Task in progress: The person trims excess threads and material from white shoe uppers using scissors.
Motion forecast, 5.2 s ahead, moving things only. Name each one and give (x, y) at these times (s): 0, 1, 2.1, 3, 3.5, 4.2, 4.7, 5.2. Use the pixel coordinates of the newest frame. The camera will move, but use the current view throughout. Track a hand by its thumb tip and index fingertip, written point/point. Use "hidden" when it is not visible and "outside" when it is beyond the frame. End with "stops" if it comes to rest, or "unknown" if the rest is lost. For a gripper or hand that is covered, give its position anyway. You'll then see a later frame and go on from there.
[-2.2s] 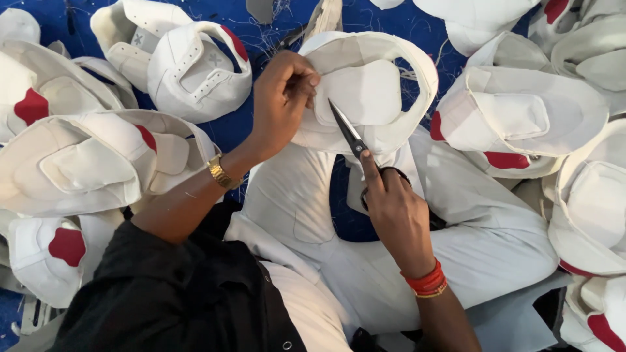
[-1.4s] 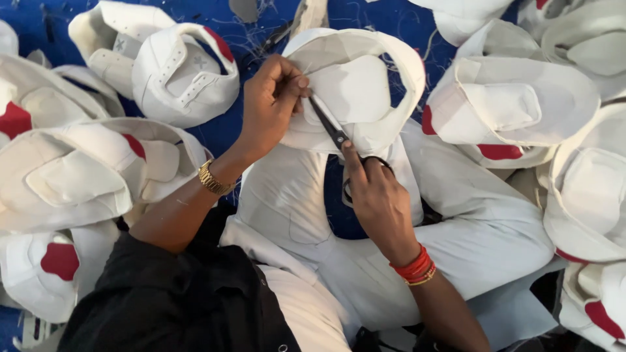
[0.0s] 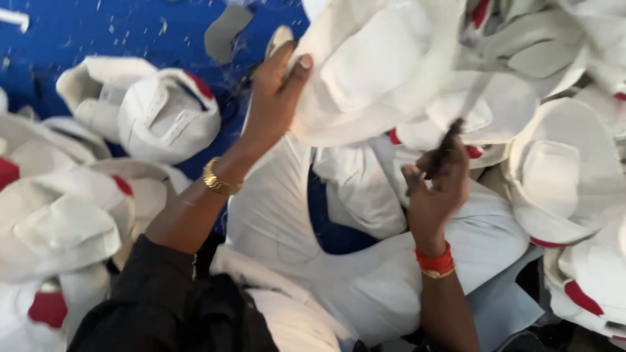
black-handled scissors: (452, 135) (522, 145) (388, 131) (399, 128) (410, 128) (573, 143) (528, 139) (402, 147)
white shoe upper with red heel: (377, 64) (472, 88) (428, 22) (463, 38) (452, 41) (493, 104) (452, 112) (419, 74)
left hand: (313, 64)/(313, 64) (392, 69)/(387, 94) (388, 99)/(361, 23) (392, 98)/(396, 47) (393, 95)/(392, 47) (407, 153)/(416, 87) (399, 97)/(420, 128) (370, 53)/(389, 85)
right hand: (403, 162)/(441, 135) (461, 157)/(495, 149) (367, 160)/(406, 124) (386, 156)/(415, 122) (391, 155)/(424, 124) (478, 157)/(509, 140) (442, 159)/(478, 144) (385, 170)/(417, 138)

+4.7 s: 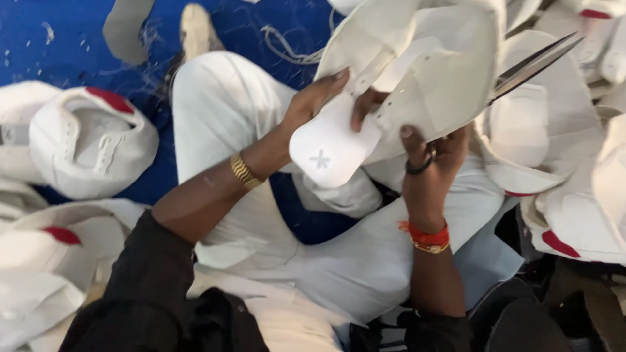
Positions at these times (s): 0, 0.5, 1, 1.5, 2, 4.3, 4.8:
black-handled scissors: (494, 90) (362, 126) (509, 103) (530, 74) (563, 66) hidden hidden
white shoe upper with red heel: (406, 78) (356, 44) (367, 49) outside outside stops
white shoe upper with red heel: (435, 71) (435, 71) (435, 71) (435, 71) (428, 60) hidden hidden
white shoe upper with red heel: (536, 117) (536, 117) (536, 117) (536, 117) (536, 117) (281, 129) (267, 182)
white shoe upper with red heel: (582, 205) (582, 205) (582, 205) (582, 205) (582, 205) (414, 157) (366, 262)
white shoe upper with red heel: hidden hidden hidden hidden outside (615, 184) (490, 280)
left hand: (344, 72)/(376, 100) (296, 28)/(328, 62) (302, 54)/(306, 29) outside (433, 26)/outside unknown
right hand: (407, 131)/(443, 104) (350, 155)/(376, 113) (452, 124)/(489, 93) (467, 97)/(499, 78) (498, 91)/(540, 71) outside outside

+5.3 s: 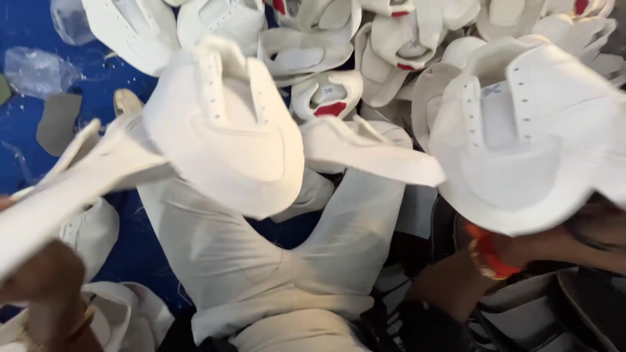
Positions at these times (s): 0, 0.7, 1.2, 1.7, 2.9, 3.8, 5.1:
black-handled scissors: hidden (444, 208) (242, 248) (207, 231) (201, 213) (285, 231) (190, 248)
white shoe upper with red heel: (68, 191) (116, 166) (98, 199) (79, 215) (23, 201) (159, 162) (146, 161)
white shoe upper with red heel: (225, 127) (212, 164) (189, 161) (174, 167) (196, 160) stops
white shoe upper with red heel: (367, 152) (305, 189) (291, 162) stops
white shoe upper with red heel: (518, 137) (371, 147) stops
white shoe upper with red heel: (608, 161) (435, 172) stops
left hand: (53, 184)/(46, 178) (125, 178)/(99, 157) (84, 242)/(77, 228) (74, 245)/(42, 240) (6, 271)/outside (142, 235)/(138, 210) (104, 219)/(91, 197)
right hand: (544, 217)/(597, 228) (412, 208)/(419, 196) (268, 288)/(238, 255) (224, 265)/(208, 242) (215, 256)/(203, 224) (277, 262)/(283, 228) (220, 271)/(204, 245)

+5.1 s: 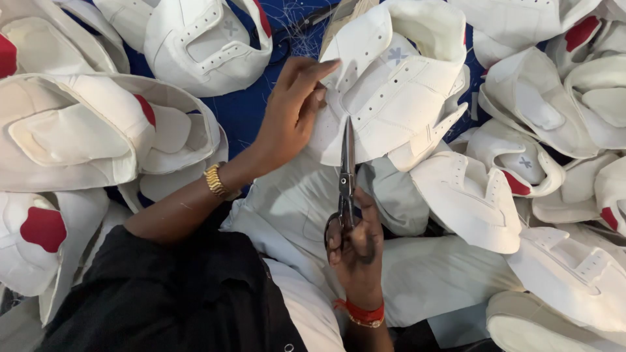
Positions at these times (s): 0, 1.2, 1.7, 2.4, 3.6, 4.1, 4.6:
black-handled scissors: (346, 183) (347, 172) (348, 169) (421, 223) (370, 185) (365, 176) (361, 173)
white shoe upper with red heel: (391, 83) (387, 87) (389, 86) (479, 93) (415, 97) (415, 100) (418, 102)
left hand: (317, 92)/(335, 68) (329, 113)/(326, 106) (319, 110)/(314, 111) (386, 166)/(432, 161) (369, 121)/(366, 118) (361, 94)/(357, 99) (353, 85)/(352, 87)
right hand: (358, 232)/(349, 188) (366, 212)/(349, 175) (357, 217)/(350, 178) (380, 229)/(413, 231) (390, 230)/(373, 192) (381, 220)/(365, 181) (363, 214)/(364, 183)

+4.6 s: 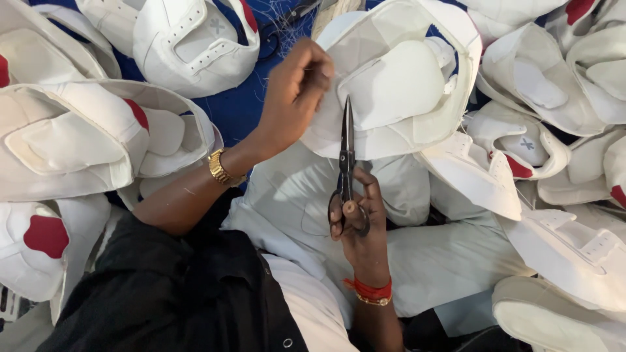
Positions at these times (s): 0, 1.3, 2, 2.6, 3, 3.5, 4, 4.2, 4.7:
black-handled scissors: (346, 161) outside (569, 123) outside (612, 163) (603, 152) (608, 148) (601, 146) outside
white shoe upper with red heel: (393, 83) outside outside outside outside outside outside outside outside
left hand: (326, 72)/(325, 75) (617, 24)/outside outside outside/(469, 5) outside outside outside outside outside
right hand: (351, 201)/(351, 171) (594, 140)/outside (509, 178)/(570, 132) (540, 204)/outside (519, 214)/outside (534, 204)/outside (528, 190)/outside (530, 193)/outside (537, 202)/outside

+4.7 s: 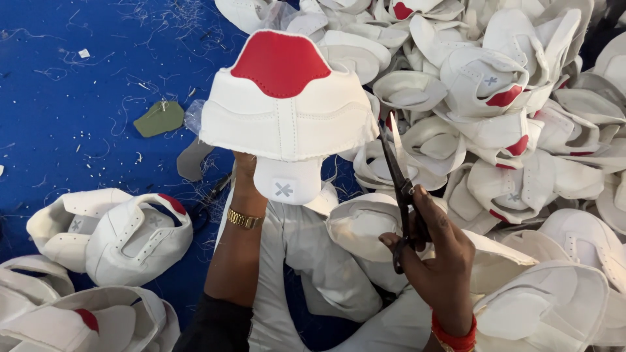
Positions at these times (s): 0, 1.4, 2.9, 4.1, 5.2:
black-handled scissors: (405, 192) (404, 201) (412, 192) (438, 192) (404, 183)
white shoe upper with red heel: (289, 106) (282, 114) (289, 99) (300, 96) (298, 101)
left hand: (244, 128)/(276, 110) (256, 141)/(265, 119) (251, 125)/(283, 103) (263, 120)/(284, 100) (262, 122)/(274, 102)
right hand: (385, 234)/(421, 185) (384, 242)/(417, 191) (387, 237)/(426, 190) (418, 237)/(461, 191) (392, 223)/(419, 179)

